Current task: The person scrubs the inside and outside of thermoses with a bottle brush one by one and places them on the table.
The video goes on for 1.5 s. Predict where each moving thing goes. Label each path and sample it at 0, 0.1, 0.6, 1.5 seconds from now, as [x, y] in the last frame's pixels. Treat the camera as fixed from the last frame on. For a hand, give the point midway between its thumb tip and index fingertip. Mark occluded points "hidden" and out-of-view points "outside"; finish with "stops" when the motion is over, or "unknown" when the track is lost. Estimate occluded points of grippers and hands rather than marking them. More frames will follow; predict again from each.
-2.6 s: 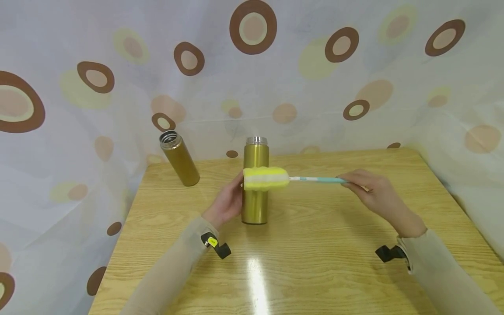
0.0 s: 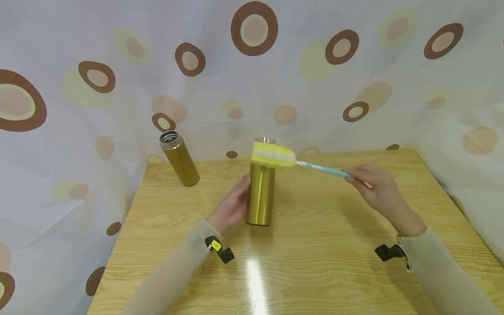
gold thermos: [261, 182] [260, 178] [248, 168] hidden
yellow sponge bottle brush with teal and white handle: [301, 164] [298, 171] [291, 198] hidden
left hand: [260, 174] [259, 173] [249, 166] unknown
right hand: [346, 176] [343, 180] [338, 194] unknown

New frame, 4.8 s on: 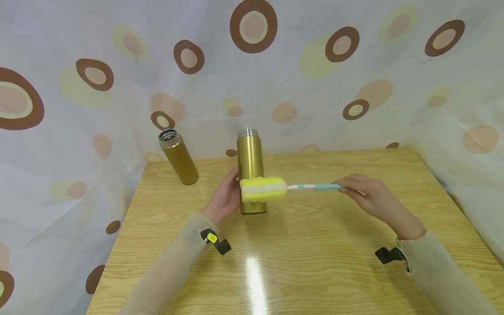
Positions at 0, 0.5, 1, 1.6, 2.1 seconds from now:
gold thermos: [251, 171] [260, 182] [256, 177] [246, 167] [251, 173]
yellow sponge bottle brush with teal and white handle: [291, 186] [299, 162] [294, 168] [289, 196] [289, 186]
left hand: [249, 165] [259, 172] [254, 167] [246, 160] [250, 166]
right hand: [340, 188] [346, 174] [342, 179] [337, 195] [338, 185]

